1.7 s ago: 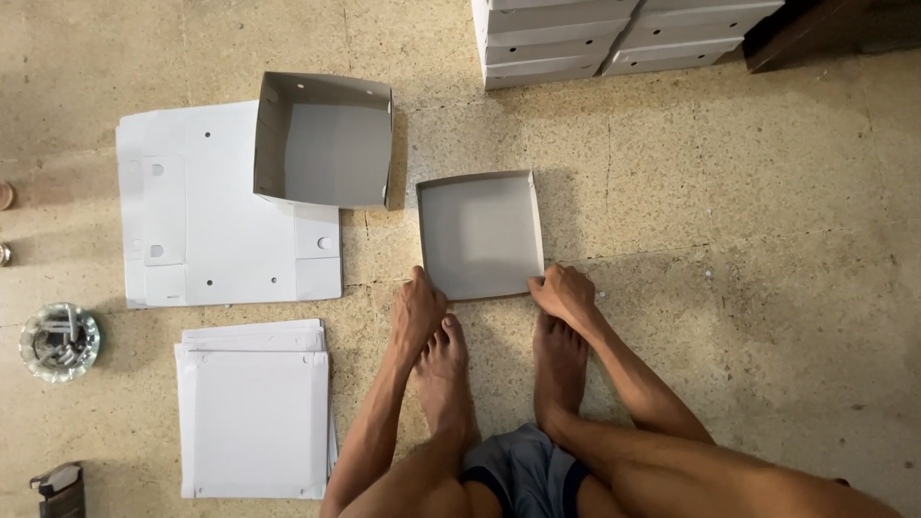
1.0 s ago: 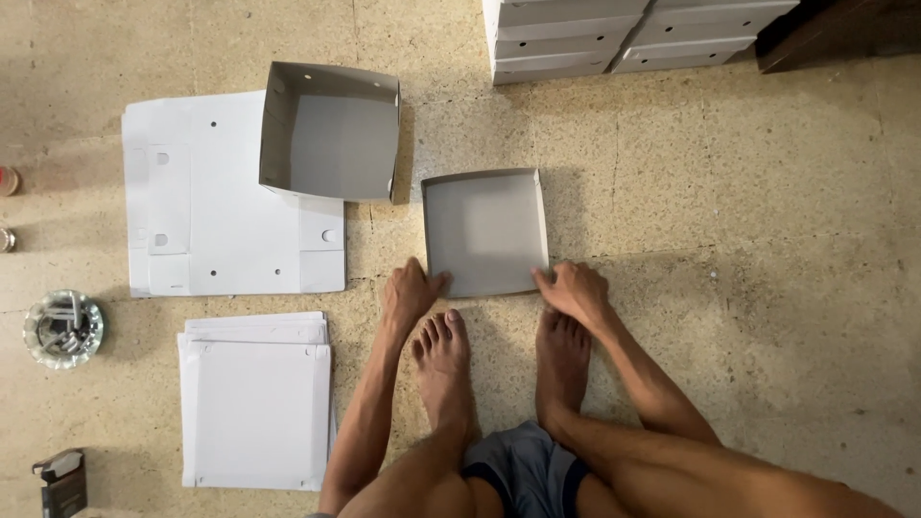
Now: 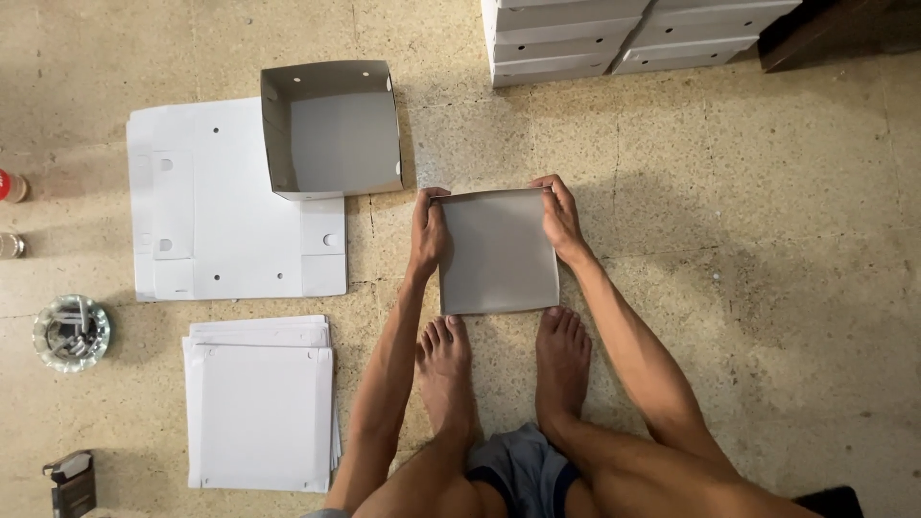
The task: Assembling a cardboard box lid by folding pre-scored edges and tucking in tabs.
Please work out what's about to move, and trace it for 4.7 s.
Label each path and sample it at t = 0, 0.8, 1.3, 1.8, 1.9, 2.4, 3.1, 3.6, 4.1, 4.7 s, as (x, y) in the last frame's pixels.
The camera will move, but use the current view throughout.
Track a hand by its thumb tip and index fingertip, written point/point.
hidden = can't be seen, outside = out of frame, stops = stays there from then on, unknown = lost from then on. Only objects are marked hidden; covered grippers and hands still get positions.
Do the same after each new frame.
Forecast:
shallow white cardboard box lid: (498, 250) (498, 251) (497, 253) (500, 236) (495, 222) (550, 254) (584, 190) (576, 202) (471, 229) (447, 223)
deep cardboard box base with holes: (332, 129) (332, 129) (332, 129) (332, 129) (332, 129) (332, 129) (353, 151) (451, 213) (449, 222) hidden
left hand: (435, 199)/(450, 188) (436, 198)/(447, 199) (449, 270)/(428, 226) (439, 249)/(426, 211) (439, 241)/(422, 206) (526, 253)/(517, 232) (421, 193)/(423, 194) (501, 241)/(490, 234) (427, 277)/(416, 266) (392, 255)/(388, 248)
right hand: (544, 191)/(529, 188) (545, 196)/(534, 194) (538, 250)/(552, 218) (554, 228)/(559, 202) (618, 221)/(567, 203) (562, 245)/(519, 248) (591, 239)/(554, 219) (620, 234)/(590, 239) (520, 233)/(533, 210) (499, 288)/(518, 223)

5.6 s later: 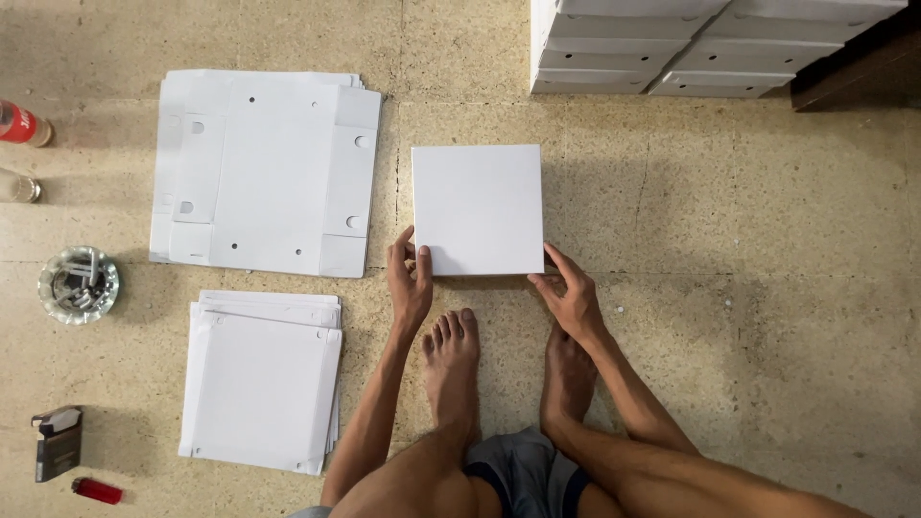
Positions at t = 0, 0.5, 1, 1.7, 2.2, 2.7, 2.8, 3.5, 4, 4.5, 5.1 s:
shallow white cardboard box lid: (478, 210) (484, 215) (491, 230) (495, 237) (491, 244) (490, 251) (492, 249) (488, 256) (471, 151) (467, 76) (476, 47)
left hand: (422, 249)/(413, 229) (428, 168)/(412, 160) (438, 172)/(429, 177) (433, 180)/(425, 194) (434, 186)/(425, 199) (429, 192)/(425, 188) (432, 209)/(403, 185) (474, 304)/(462, 271) (463, 215)/(455, 176) (457, 133)/(452, 94) (464, 100)/(460, 66)
right hand: (533, 278)/(545, 242) (556, 200)/(566, 192) (547, 201)/(546, 204) (531, 225)/(551, 191) (530, 252)/(542, 210) (535, 263)/(549, 225) (536, 266)/(552, 226) (530, 309)/(554, 270) (515, 206)/(513, 179) (507, 138)/(487, 112) (509, 119)/(500, 86)

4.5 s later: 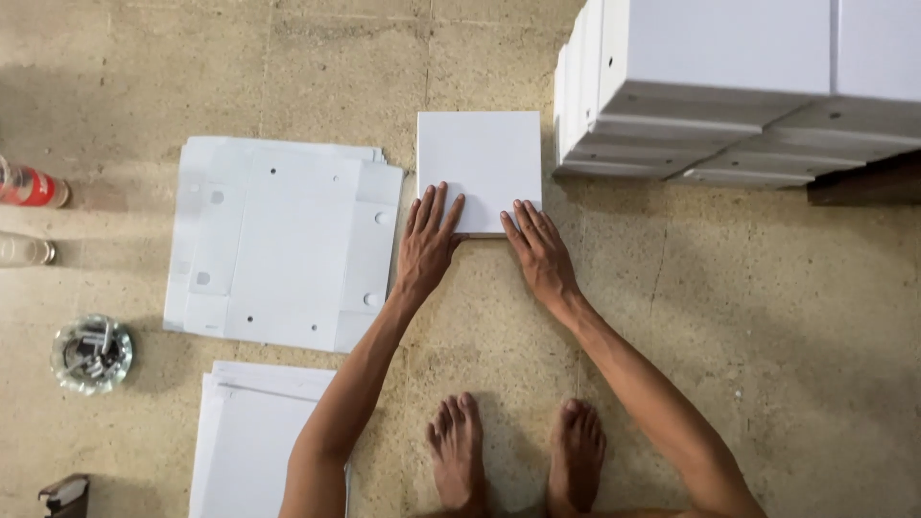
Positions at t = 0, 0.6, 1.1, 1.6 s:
shallow white cardboard box lid: (479, 173) (489, 132) (498, 123) (496, 117)
left hand: (467, 235)/(462, 194) (475, 194)/(470, 155) (482, 189)/(479, 149) (478, 192)/(477, 150)
right hand: (523, 238)/(501, 213) (525, 210)/(515, 176) (528, 211)/(524, 171) (510, 203)/(525, 163)

